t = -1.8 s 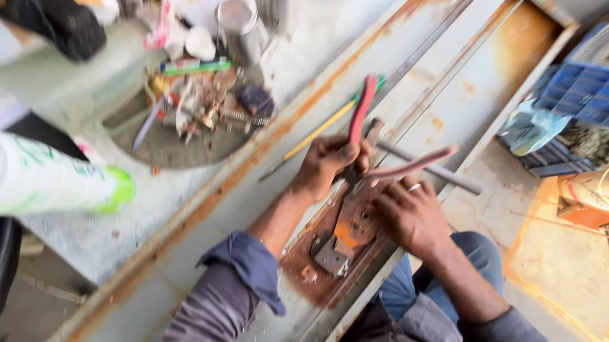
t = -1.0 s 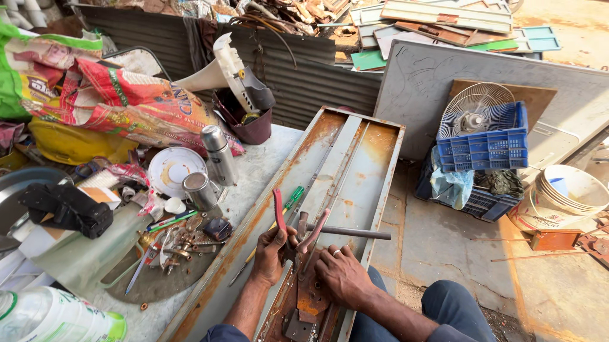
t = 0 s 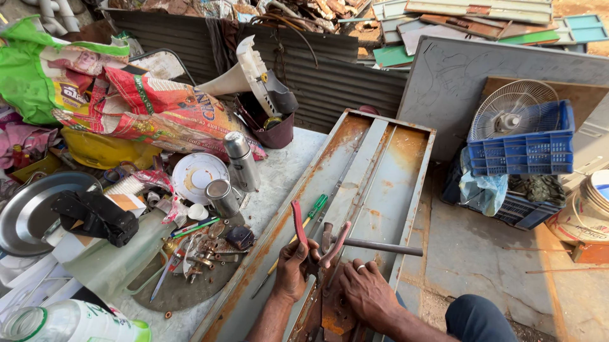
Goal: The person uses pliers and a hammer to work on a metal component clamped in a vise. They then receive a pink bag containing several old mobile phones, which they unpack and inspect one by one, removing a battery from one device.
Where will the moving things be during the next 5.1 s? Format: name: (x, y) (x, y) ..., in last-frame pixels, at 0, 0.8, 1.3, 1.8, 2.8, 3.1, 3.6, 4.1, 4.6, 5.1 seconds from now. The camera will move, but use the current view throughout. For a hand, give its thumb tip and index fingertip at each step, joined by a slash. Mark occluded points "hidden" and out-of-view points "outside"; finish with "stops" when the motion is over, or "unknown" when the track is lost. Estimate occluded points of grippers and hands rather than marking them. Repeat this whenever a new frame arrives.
right hand: (348, 290)/(349, 281) (346, 301)/(346, 286) (348, 305)/(341, 287) (350, 305)/(348, 290) (344, 302)/(342, 295) (346, 301)/(344, 293) (346, 298)/(343, 289) (350, 301)/(354, 293) (348, 298)/(354, 295) (346, 300)/(339, 295)

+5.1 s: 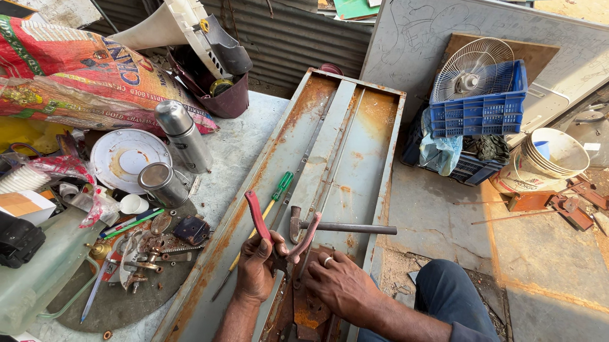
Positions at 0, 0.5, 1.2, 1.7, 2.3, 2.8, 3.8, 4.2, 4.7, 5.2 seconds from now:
right hand: (322, 288)/(314, 281) (321, 285)/(321, 279) (322, 282)/(321, 277) (321, 282)/(324, 278) (325, 283)/(323, 278) (320, 284)/(329, 278) (320, 280)/(320, 279) (324, 280)/(326, 280) (325, 280)/(328, 278) (322, 283)/(317, 275)

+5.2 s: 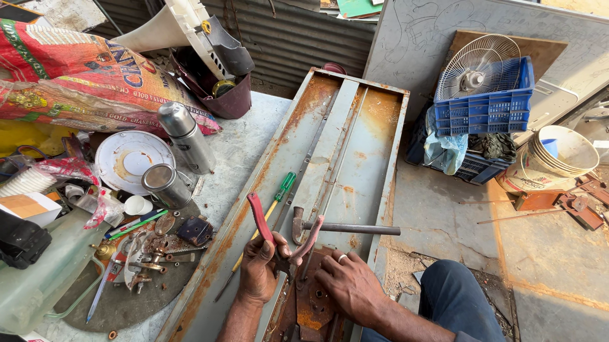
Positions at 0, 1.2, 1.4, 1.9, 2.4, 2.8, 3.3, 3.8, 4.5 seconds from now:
right hand: (325, 285)/(320, 277) (319, 312)/(319, 298) (320, 310)/(319, 295) (317, 321)/(314, 304) (313, 321)/(309, 310) (314, 322)/(306, 306) (316, 324)/(311, 303) (320, 322)/(314, 300) (315, 320)/(309, 306)

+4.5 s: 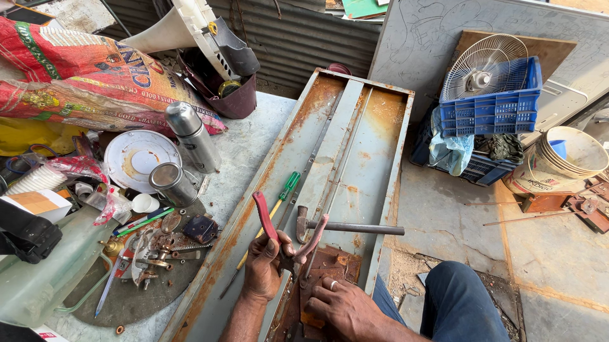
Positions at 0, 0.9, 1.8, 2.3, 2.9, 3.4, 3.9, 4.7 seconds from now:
right hand: (319, 317)/(313, 304) (315, 312)/(324, 301) (323, 323)/(322, 305) (323, 326)/(313, 307) (316, 321)/(321, 304) (317, 320)/(326, 305) (325, 317)/(329, 305) (320, 318)/(324, 310)

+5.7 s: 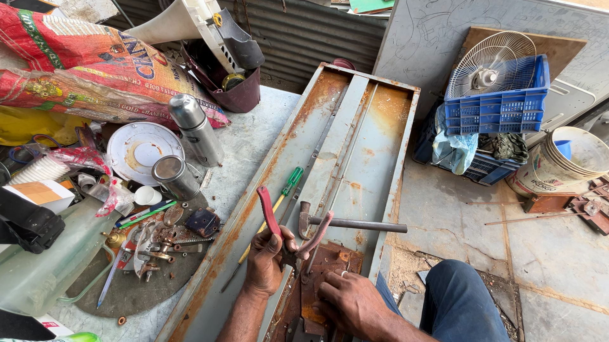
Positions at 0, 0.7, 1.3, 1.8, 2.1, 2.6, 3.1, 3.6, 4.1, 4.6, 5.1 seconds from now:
red-handled pliers: (292, 247) (293, 245) (284, 232) (271, 225) (265, 225) (256, 228) (258, 228) (258, 228) (262, 224) (272, 230) (259, 229)
left hand: (276, 237)/(288, 238) (280, 234)/(294, 234) (279, 212)/(292, 218) (253, 218)/(272, 223) (245, 223)/(266, 227) (240, 224)/(265, 214) (242, 223)/(266, 224) (243, 225)/(267, 222) (279, 224)/(269, 215) (290, 234)/(269, 220) (285, 228)/(257, 210)
right hand: (317, 308)/(325, 298) (324, 314)/(327, 302) (250, 284)/(232, 289) (349, 241)/(345, 235) (357, 248)/(350, 242) (351, 242)/(348, 236) (367, 263)/(367, 258) (334, 333)/(319, 270) outside/(335, 333) (321, 279)/(319, 271) (237, 241)/(227, 229)

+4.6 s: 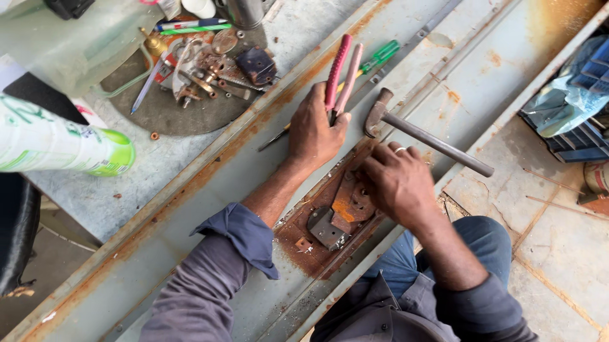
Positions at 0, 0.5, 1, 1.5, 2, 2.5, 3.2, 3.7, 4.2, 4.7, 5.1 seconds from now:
red-handled pliers: (334, 103) (321, 94) (338, 105) (307, 132) (295, 150) (295, 155) stops
metal-handled hammer: (423, 137) (423, 137) (423, 137) (423, 137) (423, 137) (423, 137) (423, 137) (416, 132) (416, 132) (414, 109) (383, 115)
left hand: (349, 116)/(332, 89) (349, 106)/(326, 69) (342, 117)/(321, 94) (305, 140)/(283, 109) (291, 160)/(276, 128) (334, 225)/(314, 179) (354, 234)/(332, 187) (356, 232)/(326, 191) (351, 225)/(320, 180) (346, 216)/(314, 170) (346, 219)/(320, 176)
right hand: (362, 177)/(364, 168) (299, 95)/(293, 75) (490, 229)/(491, 217) (482, 241)/(483, 228) (463, 234)/(465, 217) (426, 194)/(444, 157) (425, 183)/(436, 152) (430, 156)/(436, 129) (432, 153)/(432, 128) (438, 141)/(432, 108) (418, 118)/(399, 96)

